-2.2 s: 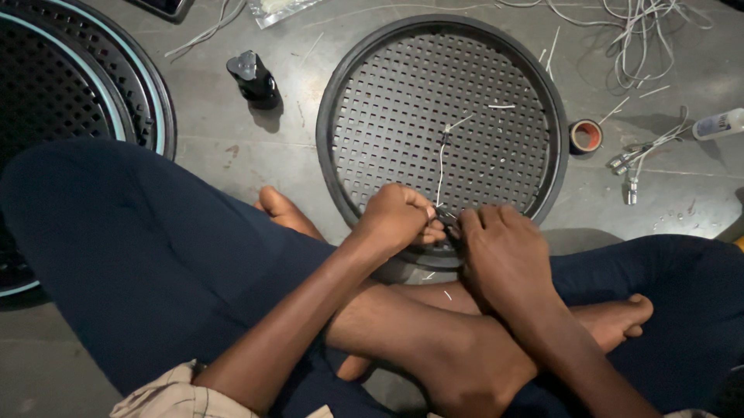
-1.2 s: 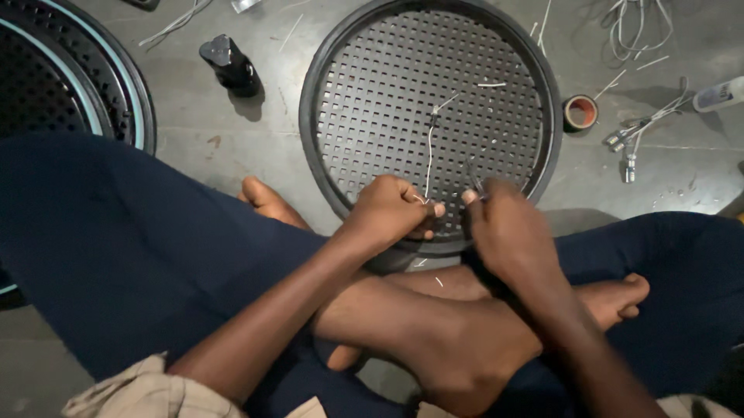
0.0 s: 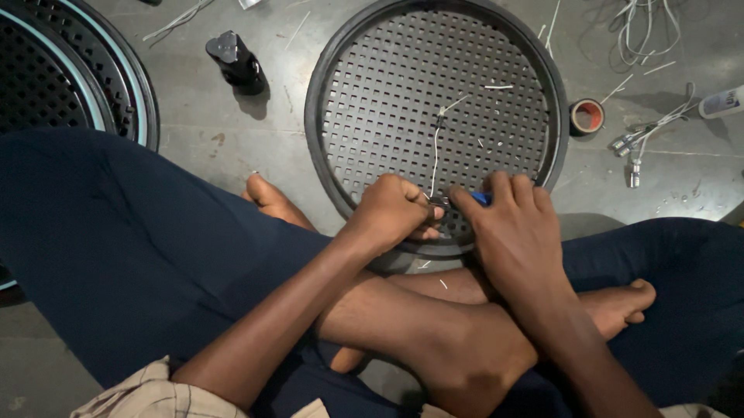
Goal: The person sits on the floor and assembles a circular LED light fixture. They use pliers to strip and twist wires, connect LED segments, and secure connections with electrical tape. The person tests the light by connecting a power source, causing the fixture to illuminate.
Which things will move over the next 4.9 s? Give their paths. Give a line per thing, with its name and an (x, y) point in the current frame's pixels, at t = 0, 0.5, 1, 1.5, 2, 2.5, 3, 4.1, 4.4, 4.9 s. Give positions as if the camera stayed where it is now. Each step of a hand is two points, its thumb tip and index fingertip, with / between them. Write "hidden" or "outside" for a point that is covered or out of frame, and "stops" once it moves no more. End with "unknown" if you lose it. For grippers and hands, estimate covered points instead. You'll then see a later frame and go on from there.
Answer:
blue-handled cutting pliers: (474, 199) (481, 202) (462, 218) (462, 226) (522, 174) (524, 175) (497, 181) (475, 194) (476, 194) (503, 176)
long white wire: (436, 158) (436, 158) (436, 158) (436, 158) (433, 164) (440, 151) (446, 148) (444, 142) (445, 142) (458, 163)
short white wire: (429, 200) (431, 203) (443, 207) (437, 208) (433, 215) (428, 223) stops
left hand: (441, 209)/(432, 222) (436, 205)/(434, 215) (448, 216)/(421, 219) (447, 215)/(426, 226) (427, 171)/(416, 180) (465, 164)/(456, 180) (461, 165)/(464, 168) (446, 147)/(445, 154) (449, 148)/(448, 155) (455, 159)/(458, 167)
right hand: (482, 214)/(456, 189) (492, 217)/(462, 189) (481, 239)/(469, 204) (456, 231)/(464, 220) (508, 172)/(519, 152) (502, 175)/(498, 172) (472, 181)/(475, 181) (468, 198)/(479, 200) (468, 198)/(479, 198) (476, 173)/(475, 174)

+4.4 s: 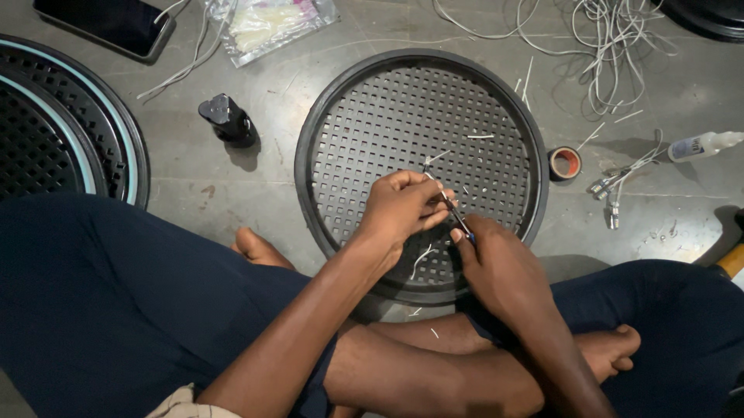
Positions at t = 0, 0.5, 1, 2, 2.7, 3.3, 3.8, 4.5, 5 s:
blue-handled cutting pliers: (464, 228) (488, 211) (481, 209) (496, 200) (475, 207) (476, 235) (497, 200) (480, 202) (482, 204)
long white wire: (432, 179) (446, 199) (444, 191) (456, 181) (451, 180) (442, 190) (456, 171) (460, 181) (461, 184)
left hand: (437, 184)/(436, 190) (443, 194)/(446, 201) (453, 207)/(443, 204) (454, 185)/(450, 179) (453, 183)/(450, 175) (460, 193)/(439, 187) (454, 179)/(452, 171) (457, 184)/(456, 175) (461, 185)/(457, 178)
right hand: (456, 232)/(467, 230) (463, 209)/(462, 208) (459, 209)/(460, 210) (482, 194)/(495, 201) (467, 212)/(482, 210) (469, 212)/(465, 232) (494, 211)/(497, 179) (482, 213)/(484, 187) (483, 217)/(487, 193)

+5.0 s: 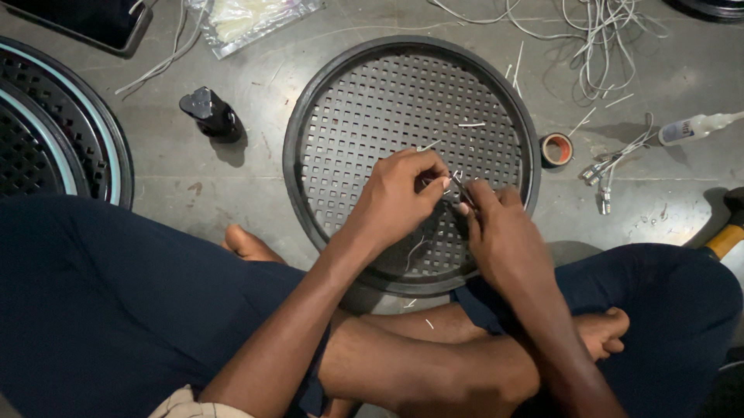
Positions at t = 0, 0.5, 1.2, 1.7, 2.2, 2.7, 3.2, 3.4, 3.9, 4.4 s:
blue-handled cutting pliers: (467, 199) (466, 217) (463, 215) (568, 178) (549, 205) (538, 214) stops
long white wire: (446, 179) (428, 188) (432, 187) (417, 180) (431, 186) (421, 186) stops
left hand: (446, 179)/(442, 173) (453, 195)/(430, 189) (454, 191)/(433, 187) (441, 174)/(437, 169) (421, 168)/(418, 165) (422, 240)/(406, 235) (399, 230)/(404, 238) (398, 233)/(407, 241) (405, 230)/(394, 242) (392, 222)/(387, 230)
right hand: (469, 211)/(472, 187) (449, 218)/(451, 214) (450, 220)/(445, 222) (544, 175)/(556, 167) (538, 205)/(567, 183) (427, 243)/(432, 238) (419, 247)/(423, 233) (416, 246)/(420, 232) (416, 244)/(421, 232) (417, 253)/(418, 240)

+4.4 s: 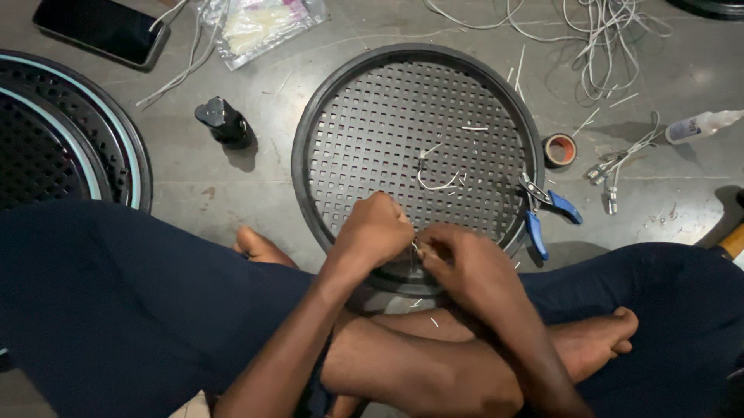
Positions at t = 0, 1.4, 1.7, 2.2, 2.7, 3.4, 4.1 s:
left hand: (400, 222)/(395, 230) (418, 177)/(425, 172) (418, 200)/(419, 190) (418, 215)/(419, 201) (413, 218)/(421, 212) stops
right hand: (424, 252)/(425, 240) (426, 250)/(439, 247) (431, 247)/(436, 246) (431, 243)/(440, 235) (429, 241)/(445, 235) (431, 241)/(444, 237) (437, 242)/(446, 235)

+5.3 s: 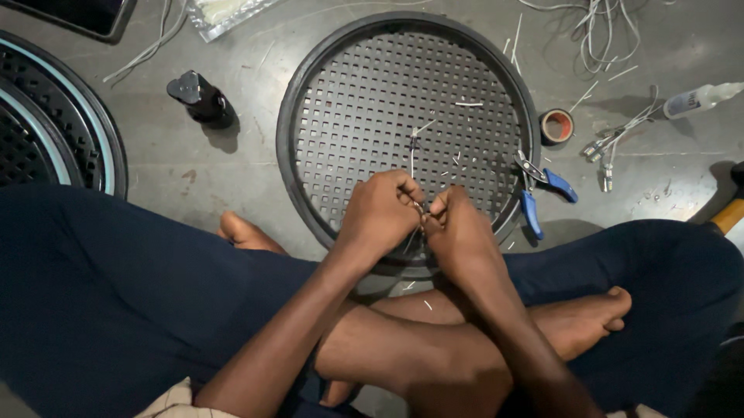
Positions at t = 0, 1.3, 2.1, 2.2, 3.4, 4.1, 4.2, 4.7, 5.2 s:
left hand: (422, 204)/(416, 199) (412, 202)/(415, 196) (412, 191)/(403, 178) (412, 192)/(405, 184) (417, 198)/(412, 201) (416, 205)/(414, 205) (414, 205)/(416, 207) (413, 206)/(413, 202) (419, 207)/(412, 199)

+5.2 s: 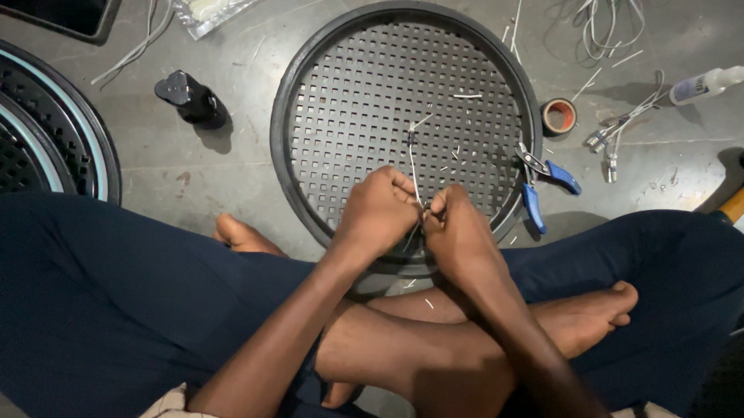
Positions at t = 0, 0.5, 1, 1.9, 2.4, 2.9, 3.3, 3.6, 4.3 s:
short white wire: (413, 236) (426, 217) (427, 220) (427, 219) (427, 213) stops
left hand: (417, 201)/(410, 193) (413, 200)/(406, 183) (410, 201)/(395, 166) stops
right hand: (429, 215)/(443, 208) (443, 208)/(451, 188) (452, 216)/(427, 188) (437, 226)/(432, 206) (431, 198)/(443, 222) (455, 218)/(433, 194) (437, 216)/(437, 204) (442, 204)/(444, 194) (436, 211)/(440, 203)

